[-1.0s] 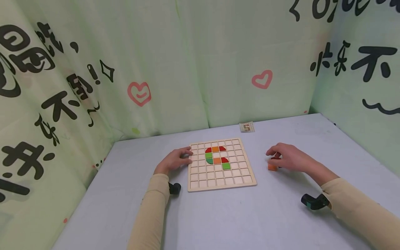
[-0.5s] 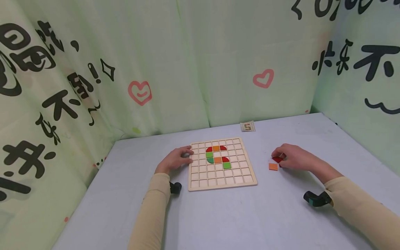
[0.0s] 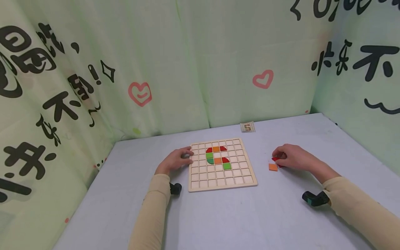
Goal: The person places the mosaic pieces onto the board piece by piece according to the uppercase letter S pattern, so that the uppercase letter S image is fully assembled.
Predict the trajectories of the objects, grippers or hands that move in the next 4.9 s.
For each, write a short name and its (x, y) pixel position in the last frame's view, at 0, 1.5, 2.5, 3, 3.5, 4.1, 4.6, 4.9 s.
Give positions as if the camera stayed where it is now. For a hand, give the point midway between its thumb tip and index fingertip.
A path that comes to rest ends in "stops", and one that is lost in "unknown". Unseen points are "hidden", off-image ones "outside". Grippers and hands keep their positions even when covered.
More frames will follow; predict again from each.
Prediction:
red quarter-circle mosaic piece: (276, 159) (273, 159) (270, 159) (260, 158) (233, 170) (228, 172) stops
right hand: (278, 159) (275, 159) (274, 159) (262, 159) (236, 171) (231, 173) stops

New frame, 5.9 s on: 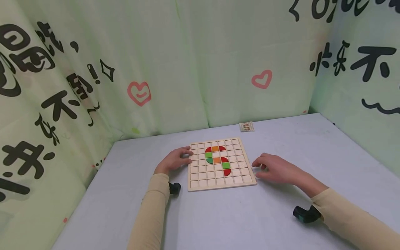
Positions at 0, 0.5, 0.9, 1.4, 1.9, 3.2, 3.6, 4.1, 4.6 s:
orange square mosaic piece: (272, 168) (272, 167) (270, 167) (266, 167) (264, 165) (222, 172) stops
right hand: (259, 170) (269, 168) (269, 167) (268, 167) (266, 165) (225, 172) stops

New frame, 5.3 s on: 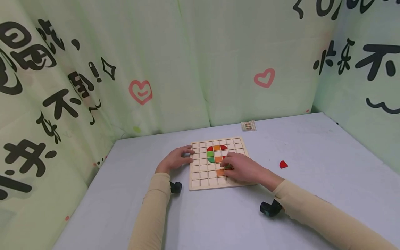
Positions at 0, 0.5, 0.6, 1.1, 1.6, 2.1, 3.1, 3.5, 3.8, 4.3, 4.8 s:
red quarter-circle mosaic piece: (284, 165) (284, 164) (284, 164) (283, 164) (271, 164) (267, 165) (263, 164) (252, 161) (238, 163) (217, 173) (212, 173)
right hand: (227, 171) (254, 166) (258, 166) (281, 165) (273, 163) (269, 165) (265, 164) (255, 162) (241, 165) (222, 174) (216, 173)

